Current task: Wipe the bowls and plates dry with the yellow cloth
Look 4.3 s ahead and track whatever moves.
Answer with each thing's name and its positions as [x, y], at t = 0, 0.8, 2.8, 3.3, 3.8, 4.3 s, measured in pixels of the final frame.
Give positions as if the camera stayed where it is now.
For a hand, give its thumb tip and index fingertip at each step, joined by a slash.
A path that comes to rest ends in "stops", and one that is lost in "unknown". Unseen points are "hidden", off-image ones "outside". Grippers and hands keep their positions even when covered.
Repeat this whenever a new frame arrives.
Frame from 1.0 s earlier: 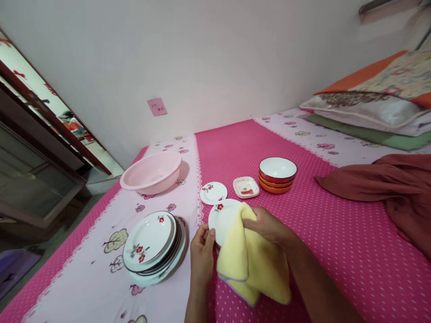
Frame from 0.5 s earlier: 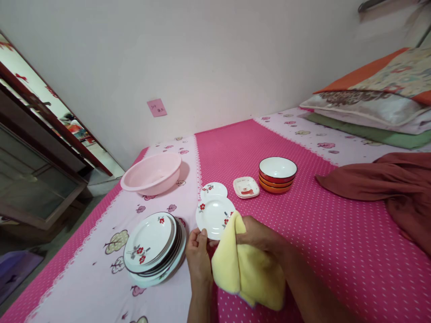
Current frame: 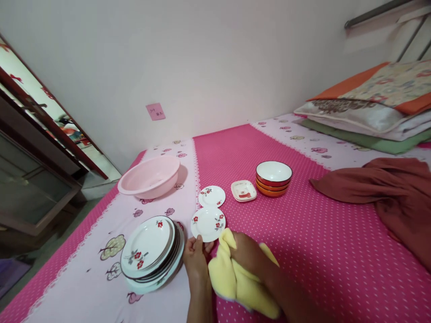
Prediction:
yellow cloth: [241, 280] [236, 273] [239, 277] [238, 277] [239, 277] [236, 275]
small white plate with red flowers: [208, 224] [207, 211] [212, 197] stops
small white plate with red flowers: [147, 243] [147, 243] [147, 243] [147, 244] [181, 231] [217, 217]
left hand: [201, 234]/[198, 238] [199, 221]/[196, 225] [123, 256]/[112, 266] [136, 245]/[122, 258] unknown

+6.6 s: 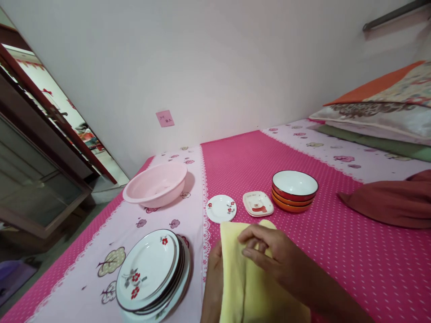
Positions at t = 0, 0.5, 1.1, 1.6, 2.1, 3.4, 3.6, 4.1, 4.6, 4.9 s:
yellow cloth: [251, 278] [248, 287] [248, 288] [243, 284] [260, 283] [258, 278] [255, 277] [254, 251] [255, 271] [256, 248]
small white plate with red flowers: hidden hidden hidden [227, 253] [235, 254] [233, 243] [235, 241] [229, 242] [237, 245] [233, 245]
left hand: [242, 246]/[244, 248] [245, 252]/[251, 262] [232, 244]/[230, 258] [207, 231]/[208, 244] [208, 233]/[209, 231] [214, 233]/[219, 229] [218, 235]/[218, 230] [212, 238]/[213, 233] [223, 241]/[223, 236] [214, 235]/[223, 234]
right hand: [240, 249]/[237, 247] [245, 272]/[237, 248] [237, 269]/[240, 266] [235, 249]/[231, 246] [246, 248]/[242, 252] [238, 236]/[241, 234] [244, 236]/[239, 230] [245, 266]/[237, 266] [241, 232]/[235, 232] [253, 266]/[244, 267]

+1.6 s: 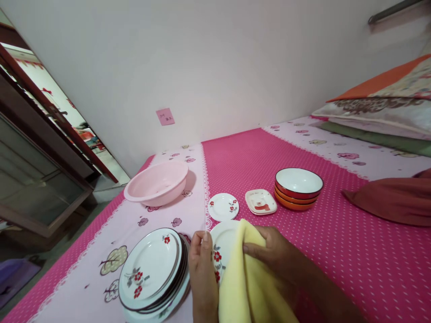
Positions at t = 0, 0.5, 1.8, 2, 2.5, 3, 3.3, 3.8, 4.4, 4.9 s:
yellow cloth: [248, 283] [265, 282] [263, 277] [260, 275] [259, 249] [260, 269] [260, 246] [285, 268] [262, 291] [253, 290]
small white plate with red flowers: [230, 251] [238, 252] [236, 241] [239, 239] [232, 240] [240, 243] [236, 243] [259, 266] hidden hidden
left hand: [210, 229]/[211, 241] [211, 231]/[211, 229] [217, 230]/[222, 227] [221, 233]/[221, 228] [215, 235]/[216, 231] [226, 239]/[226, 234] [217, 232]/[226, 231] [251, 236]/[260, 241] [249, 257]/[249, 252] [236, 249]/[240, 247]
right hand: [239, 247]/[235, 244] [251, 246]/[246, 250] [242, 233]/[245, 232] [247, 234]/[242, 227] [249, 265]/[241, 264] [245, 230]/[239, 229] [257, 264]/[248, 265] [265, 217]/[260, 216] [252, 261]/[250, 251] [238, 258]/[238, 245]

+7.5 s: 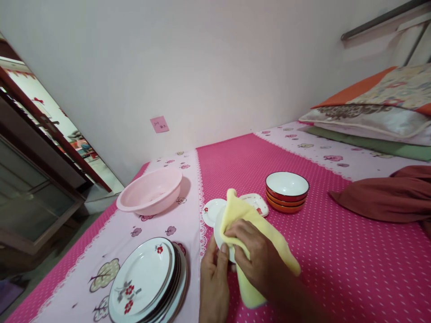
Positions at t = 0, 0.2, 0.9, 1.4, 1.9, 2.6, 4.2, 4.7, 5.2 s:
yellow cloth: [256, 242] [245, 235] [264, 278] [269, 285] [244, 269] [247, 303] [236, 305] [238, 312] [243, 321]
small white plate with red flowers: [228, 233] [220, 230] [246, 279] [241, 276] [222, 233] [209, 228] hidden [218, 212] [218, 212]
left hand: [230, 241]/[226, 227] [216, 238]/[214, 226] [246, 265]/[254, 264] [234, 256]/[242, 250] [216, 239]/[216, 234] [198, 240]/[195, 236] unknown
right hand: [241, 246]/[226, 240] [246, 257]/[232, 254] [244, 249]/[234, 235] [242, 244]/[243, 243] [238, 223]/[238, 224] [240, 269]/[235, 256] [229, 279]/[225, 265] [231, 273]/[227, 260] [232, 268]/[228, 263]

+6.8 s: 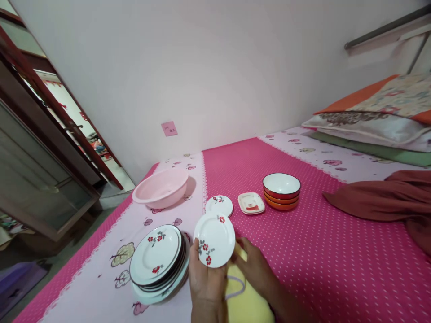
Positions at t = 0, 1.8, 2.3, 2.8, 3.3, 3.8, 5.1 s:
yellow cloth: hidden [257, 249] [238, 272] [242, 276] [247, 278] [244, 274] [251, 271]
small white plate with red flowers: [214, 240] [232, 248] [231, 247] [229, 246] [227, 245] [219, 248] [224, 248]
left hand: [201, 237]/[206, 228] [211, 235]/[222, 228] unknown

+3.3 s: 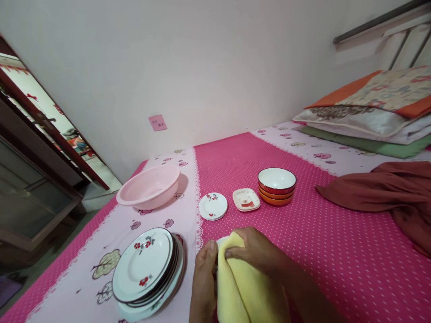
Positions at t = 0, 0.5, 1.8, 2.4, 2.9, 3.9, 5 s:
yellow cloth: [246, 283] [243, 279] [250, 276] [262, 279] [249, 274] [246, 265] [255, 281]
small white plate with red flowers: [223, 247] [215, 250] [219, 251] [231, 254] [223, 239] [224, 230] [238, 287]
left hand: [217, 242]/[219, 247] [197, 242]/[204, 236] [208, 239]/[215, 239] [215, 239]/[223, 254] [209, 241]/[215, 242] [220, 242]/[219, 239] [226, 249]/[226, 247]
right hand: [227, 253]/[233, 251] [222, 240]/[221, 236] [226, 244]/[224, 237] [235, 243]/[230, 236] [229, 230]/[227, 227] [232, 242]/[223, 240] [233, 259]/[232, 243]

